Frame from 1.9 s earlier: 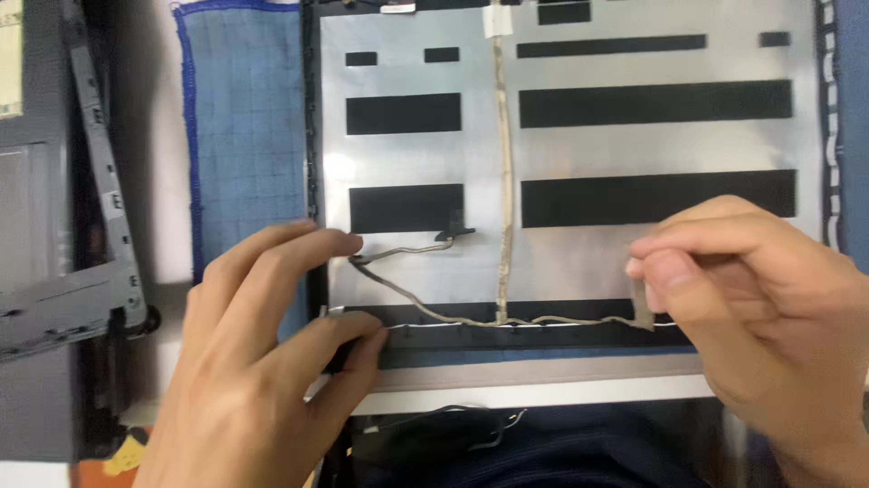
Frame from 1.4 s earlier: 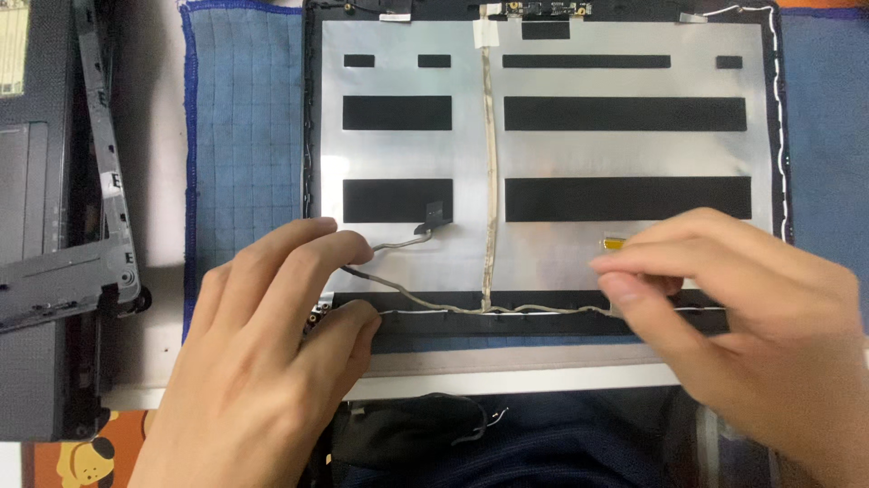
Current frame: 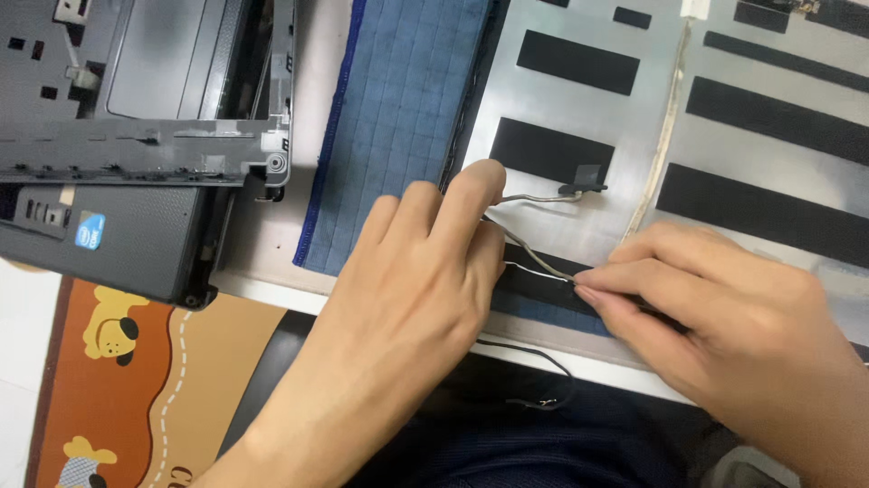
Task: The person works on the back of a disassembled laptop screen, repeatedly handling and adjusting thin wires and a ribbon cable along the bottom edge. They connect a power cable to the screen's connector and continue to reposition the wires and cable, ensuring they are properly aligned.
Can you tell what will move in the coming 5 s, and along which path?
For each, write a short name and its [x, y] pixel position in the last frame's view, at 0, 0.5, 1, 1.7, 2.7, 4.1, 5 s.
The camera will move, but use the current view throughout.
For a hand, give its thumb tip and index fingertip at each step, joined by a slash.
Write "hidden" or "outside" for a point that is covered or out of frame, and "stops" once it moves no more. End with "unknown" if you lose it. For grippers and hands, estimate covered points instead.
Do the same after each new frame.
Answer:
gray display cable with yellow-tipped ribbon connector: [573, 281] [550, 264] [538, 253] [612, 235] [556, 265] [549, 265] [526, 244]
thin white antenna wire: [536, 271] [530, 267] [522, 266] hidden [533, 271] [511, 269] [497, 254]
left hand: [455, 243]/[470, 263] [480, 235]/[474, 269] [483, 246]/[481, 272] [447, 250]/[460, 290] [468, 267]/[459, 262] [466, 316]/[393, 306] [435, 256]/[427, 241]
right hand: [585, 294]/[588, 284] [575, 282]/[564, 269] [568, 269]/[582, 336] [551, 261]/[564, 323] [579, 306]/[534, 275] [567, 307]/[548, 268] [553, 285]/[525, 250]

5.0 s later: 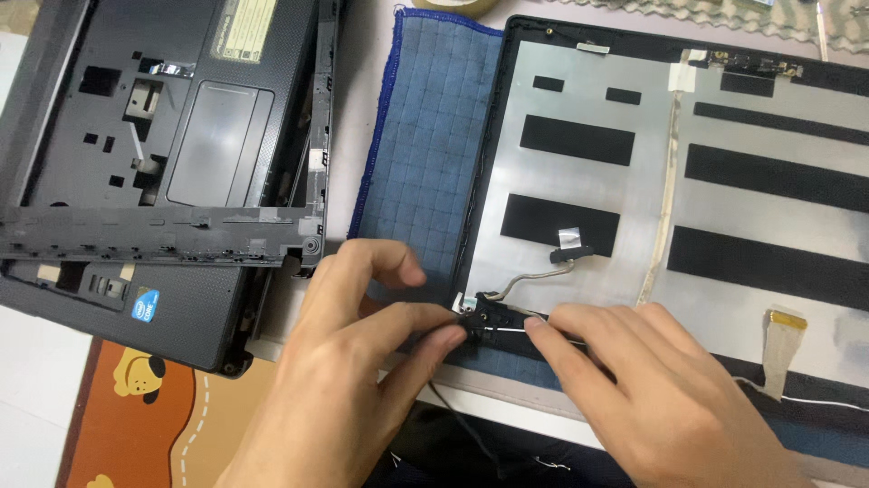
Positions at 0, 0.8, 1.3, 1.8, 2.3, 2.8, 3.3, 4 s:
gray display cable with yellow-tipped ribbon connector: [540, 316] [545, 314] [640, 290] [640, 290] [640, 290] [640, 290] [648, 354] [611, 340]
thin white antenna wire: [513, 329] [515, 330] [521, 339] [520, 337] [542, 341] [686, 360] [633, 352] [603, 340]
left hand: [455, 333]/[448, 319] [455, 313]/[451, 304] [457, 312]/[450, 304] [453, 303]/[445, 293] [477, 342]/[437, 286] [576, 341]/[561, 333] [598, 332]/[581, 323] [589, 339]/[566, 334]
right hand: [568, 360]/[540, 324] [546, 338]/[545, 333] [517, 350]/[521, 329] [511, 343]/[509, 331] [514, 344]/[524, 339] [721, 372]/[720, 364] [677, 375]/[695, 375] [631, 349]/[670, 380]

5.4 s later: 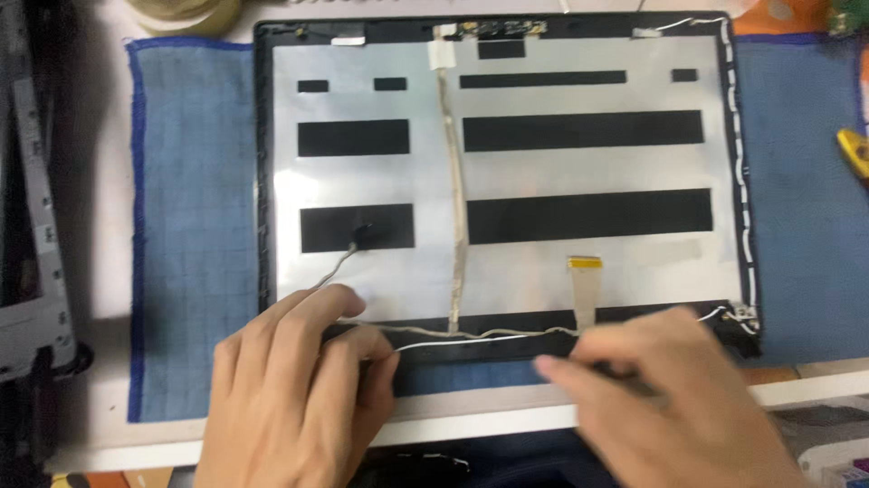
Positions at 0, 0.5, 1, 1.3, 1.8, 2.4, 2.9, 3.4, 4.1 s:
thin white antenna wire: [468, 342] [469, 341] [481, 341] [488, 339] [494, 340] [489, 340] [485, 341] [483, 340] [475, 347]
left hand: [367, 344]/[369, 355] [370, 341]/[366, 358] [370, 346]/[370, 357] [375, 348]/[373, 354] [386, 348]/[386, 353] [400, 353]/[398, 344] [383, 353]/[396, 358] [397, 358]/[398, 351] [388, 333]/[369, 359]
right hand: [570, 411]/[552, 365] [510, 387]/[497, 343] [522, 385]/[518, 352] [599, 354]/[593, 310] [610, 345]/[589, 324] [615, 349]/[576, 315] [602, 321]/[567, 309] [612, 314]/[562, 335] [596, 332]/[562, 330]

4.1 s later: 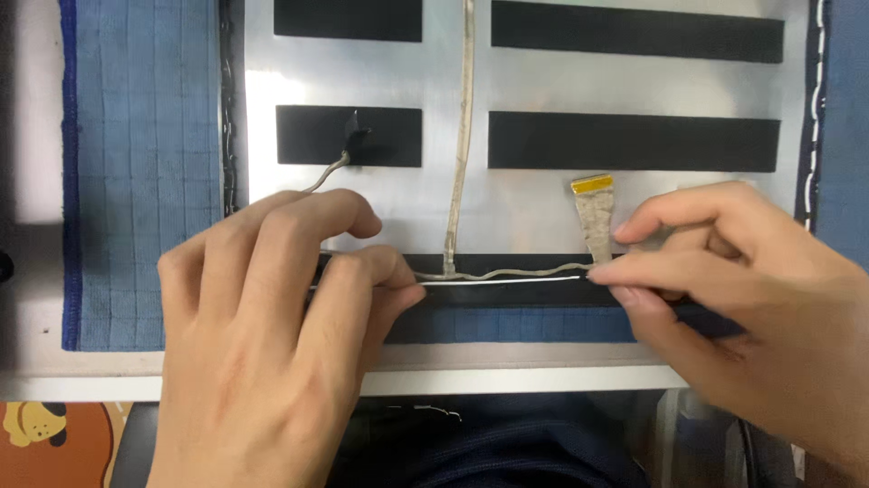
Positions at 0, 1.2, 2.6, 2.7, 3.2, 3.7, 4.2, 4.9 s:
gray display cable with yellow-tipped ribbon connector: [451, 277] [444, 276] [438, 265] stops
thin white antenna wire: [505, 281] [494, 275] [522, 264] [524, 265] [542, 265] [542, 271] [543, 270] [521, 275]
left hand: [398, 256]/[373, 285] [399, 272]/[380, 283] [413, 264]/[397, 273] [413, 262]/[398, 271] [409, 266]/[399, 276] [401, 271]/[395, 278] [405, 268]/[396, 277] [396, 273]/[372, 278]
right hand: [637, 279]/[597, 274] [579, 342]/[524, 291] [621, 257]/[616, 238] [631, 256]/[617, 238] [756, 235]/[743, 231] [850, 232]/[795, 219] [855, 271]/[805, 239] [573, 354]/[520, 296]

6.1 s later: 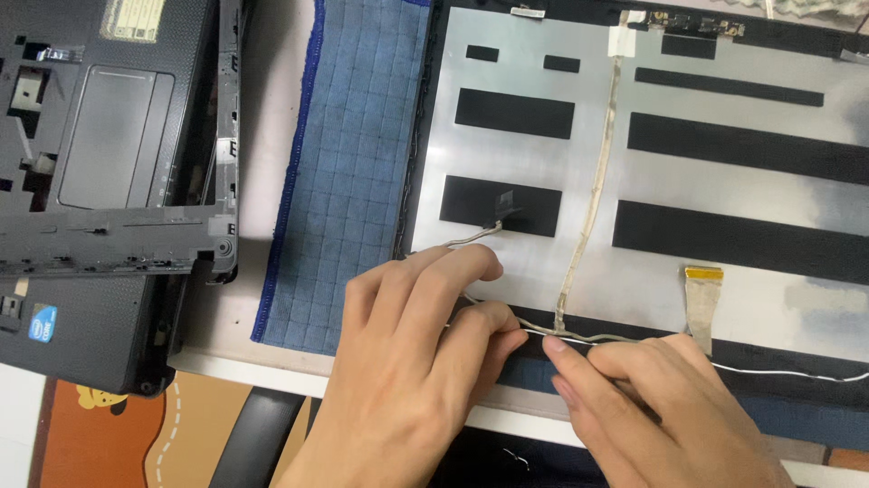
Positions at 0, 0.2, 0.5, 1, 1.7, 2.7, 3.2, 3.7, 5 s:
thin white antenna wire: [570, 340] [573, 341] [575, 338] [540, 332] [562, 336] [588, 343] [587, 345] [581, 345] [576, 338]
left hand: [515, 317]/[490, 326] [515, 317]/[493, 324] [512, 333]/[493, 335] [498, 337]/[479, 340] [480, 320]/[462, 328] [527, 335]/[512, 333] [538, 322]/[517, 317] [538, 313]/[520, 319] [525, 340]/[527, 334]
right hand: [575, 388]/[551, 340] [575, 386]/[551, 338] [580, 384]/[549, 333] [577, 388]/[558, 342] [601, 382]/[577, 364] [584, 381]/[567, 345] [588, 374]/[561, 347] [585, 370]/[548, 348] [612, 363]/[560, 340]

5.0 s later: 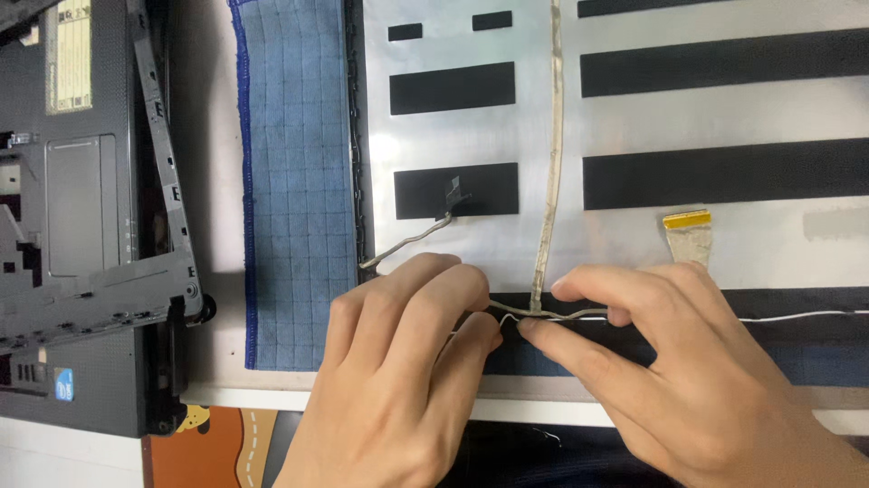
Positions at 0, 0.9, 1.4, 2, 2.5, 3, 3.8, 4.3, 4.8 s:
gray display cable with yellow-tipped ribbon connector: [536, 314] [537, 315] [535, 315] [535, 319] [533, 316] [515, 312] [508, 297] [508, 311] [530, 304]
thin white antenna wire: [543, 320] [541, 320] [525, 322] [510, 328] [505, 324] [488, 329] [490, 330] [491, 324] [505, 315]
left hand: [476, 335]/[482, 326] [488, 346]/[473, 330] [475, 344]/[479, 326] [437, 325]/[431, 330] [430, 313]/[426, 328] [451, 334]/[430, 331] [452, 293]/[452, 308] [454, 318]/[432, 325] [448, 301]/[432, 310]
right hand: [596, 336]/[534, 322] [606, 329]/[536, 320] [574, 351]/[546, 317] [573, 367]/[533, 339] [579, 365]/[528, 329] [559, 338]/[521, 325] [519, 333]/[520, 338] [530, 333]/[518, 326] [586, 350]/[532, 321]

